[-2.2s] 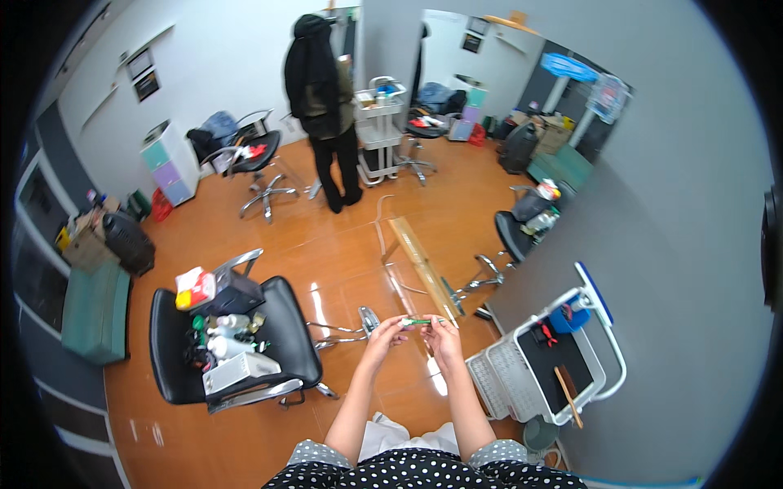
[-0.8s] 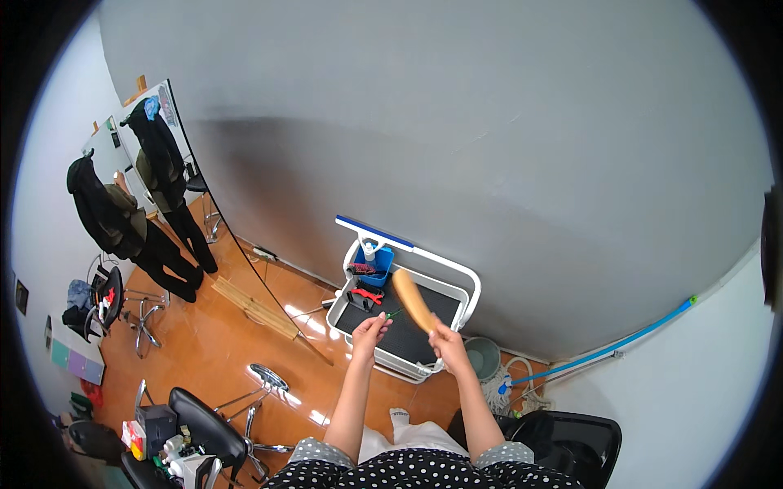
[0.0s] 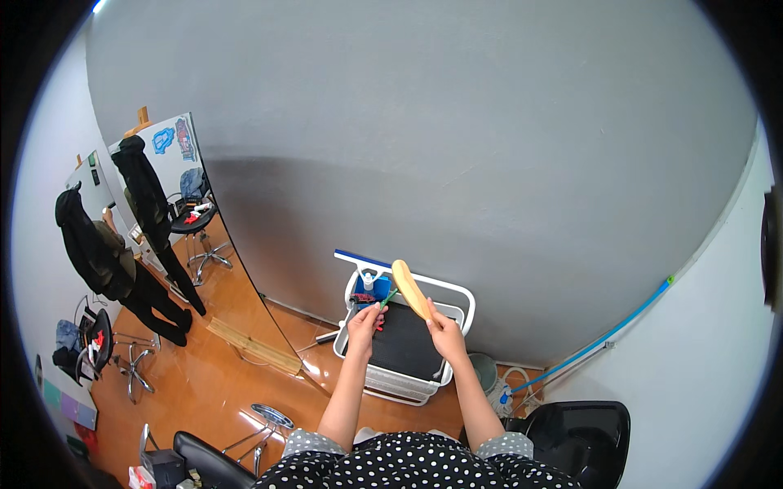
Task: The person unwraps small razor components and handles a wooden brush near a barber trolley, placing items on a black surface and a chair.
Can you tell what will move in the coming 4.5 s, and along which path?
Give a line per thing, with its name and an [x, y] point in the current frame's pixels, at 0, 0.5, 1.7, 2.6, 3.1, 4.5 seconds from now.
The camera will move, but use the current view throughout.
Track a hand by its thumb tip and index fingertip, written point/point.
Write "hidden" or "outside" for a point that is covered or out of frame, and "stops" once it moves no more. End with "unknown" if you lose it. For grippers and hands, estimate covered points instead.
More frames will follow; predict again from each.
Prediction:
wooden brush: [414, 296] [399, 292] [396, 287] [409, 278] [369, 302] [391, 304]
green hair clip: [388, 298] [375, 295] [376, 298] [386, 302] hidden [381, 316]
left hand: [378, 305]/[382, 306] [367, 304]/[368, 297] [368, 306]/[362, 302] [375, 311]/[365, 310] [366, 315]/[368, 309] [378, 321]/[382, 315]
right hand: [425, 325]/[425, 304] [418, 318]/[418, 298] [412, 316]/[414, 296] [401, 295]/[401, 299] [383, 325]/[391, 317] [397, 326]/[409, 324]

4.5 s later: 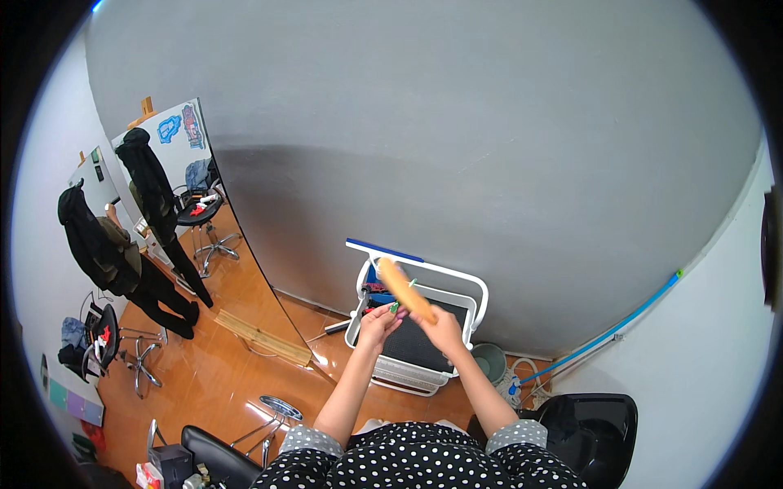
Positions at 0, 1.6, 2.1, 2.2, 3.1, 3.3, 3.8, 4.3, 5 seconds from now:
wooden brush: [407, 293] [445, 348] stops
green hair clip: [396, 306] [408, 343] [388, 314] [383, 316] stops
left hand: [393, 311]/[397, 305] [395, 351]/[398, 346] [368, 327]/[372, 327] [370, 330]/[372, 330] [343, 357]/[350, 351] [302, 390]/[307, 382] [231, 483]/[231, 474] outside [231, 482]/[230, 482]
right hand: [413, 315]/[425, 313] [425, 332]/[421, 335] [399, 321]/[400, 319] [394, 321]/[395, 319] [372, 344]/[370, 345] [338, 360]/[335, 363] [233, 441]/[233, 445] [211, 480]/[213, 484] [223, 473]/[224, 474]

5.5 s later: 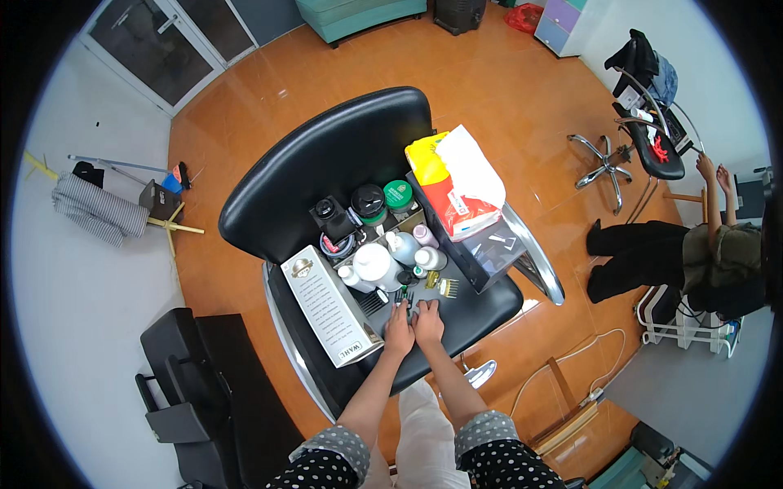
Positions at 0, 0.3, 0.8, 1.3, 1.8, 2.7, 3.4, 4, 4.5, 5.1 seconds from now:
green hair clip: [403, 296] [401, 304] [409, 305] [419, 307] [453, 390] outside outside outside outside outside
left hand: [409, 322]/[404, 301] [405, 319]/[398, 303] [401, 320]/[394, 306] [407, 308]/[407, 302] [439, 385]/[443, 380] outside outside outside outside outside
right hand: [414, 317]/[420, 306] [406, 317]/[415, 304] [411, 316]/[416, 310] [433, 320]/[434, 319] [473, 413]/[466, 405] outside outside outside outside outside

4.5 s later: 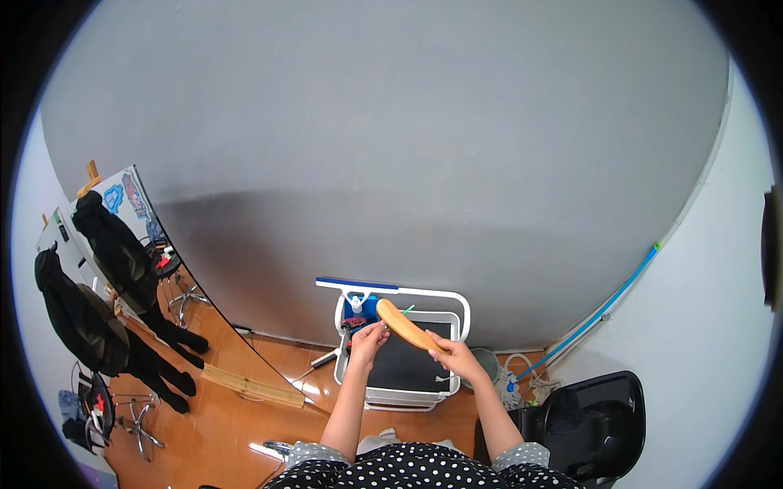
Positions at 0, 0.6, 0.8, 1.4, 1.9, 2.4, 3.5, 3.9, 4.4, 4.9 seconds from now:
wooden brush: [410, 329] [405, 309] [401, 315] [415, 337] [442, 339] [445, 346] [419, 287] [407, 303] [427, 295] [416, 284]
green hair clip: [405, 311] [381, 307] [387, 307] [406, 305] [413, 341] [415, 352] [406, 323] [390, 318] [398, 321] [407, 324]
left hand: [383, 322]/[387, 324] [379, 309]/[380, 303] [378, 307]/[379, 301] [392, 327]/[388, 318] [410, 347]/[404, 337] [409, 360]/[405, 353] [393, 334]/[395, 324] [381, 323]/[381, 315] [391, 326]/[392, 315] [394, 325]/[402, 322]
right hand: [432, 354]/[429, 337] [427, 333]/[429, 314] [425, 340]/[425, 320] [444, 350]/[441, 329] [459, 358]/[457, 338] [461, 367]/[457, 347] [427, 315]/[438, 298] [420, 329]/[426, 308] [418, 305]/[417, 315] [421, 310]/[426, 301]

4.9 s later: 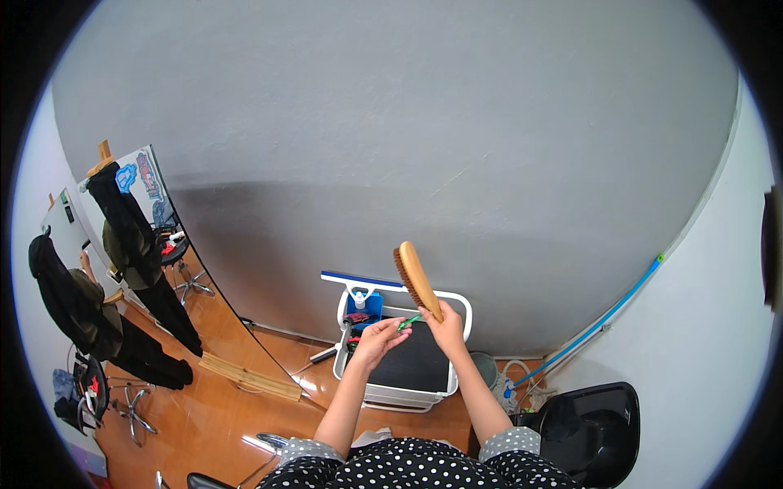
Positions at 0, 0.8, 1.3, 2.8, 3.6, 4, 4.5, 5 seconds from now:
wooden brush: [420, 282] [428, 353] [430, 374] stops
green hair clip: [409, 322] [396, 359] [404, 378] [360, 344] stops
left hand: [396, 322]/[403, 319] [384, 368]/[388, 364] [393, 387]/[397, 383] [355, 361]/[360, 362] [356, 360]/[361, 358] [354, 388]/[360, 383] [286, 473]/[288, 465] outside
right hand: [423, 309]/[428, 300] [441, 369]/[446, 360] [445, 382]/[439, 372] [372, 341]/[371, 334] [372, 340]/[369, 337] [388, 375]/[384, 373] [313, 440]/[311, 440] outside

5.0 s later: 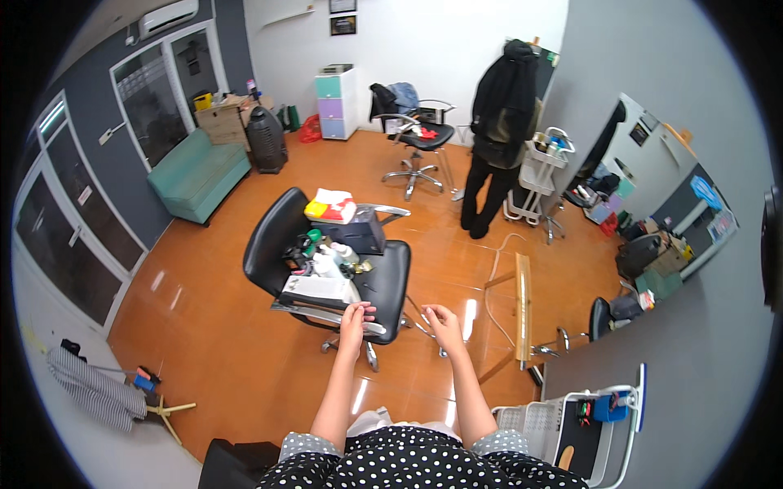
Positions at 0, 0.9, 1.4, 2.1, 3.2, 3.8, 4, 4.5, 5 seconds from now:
wooden brush: [565, 461] [565, 461] [565, 461] [565, 461] [565, 461] [565, 461] [559, 469] [573, 468] [619, 467]
black hair clip: [367, 287] [367, 287] [371, 294] [370, 282] [495, 328] [575, 444] [570, 453] [575, 456] [611, 450]
left hand: [361, 307]/[369, 304] [357, 277]/[361, 275] [367, 296]/[363, 296] [369, 283]/[364, 284] [485, 326]/[484, 328] [567, 436]/[564, 436] [563, 445]/[560, 445] [567, 449]/[563, 449] [603, 444]/[601, 443]
right hand: [429, 310]/[425, 308] [378, 263]/[377, 266] [376, 297]/[378, 294] [377, 281]/[378, 282] [502, 330]/[498, 336] [580, 457]/[577, 458] [554, 476]/[562, 477] [562, 483]/[568, 481] [595, 486]/[611, 478]

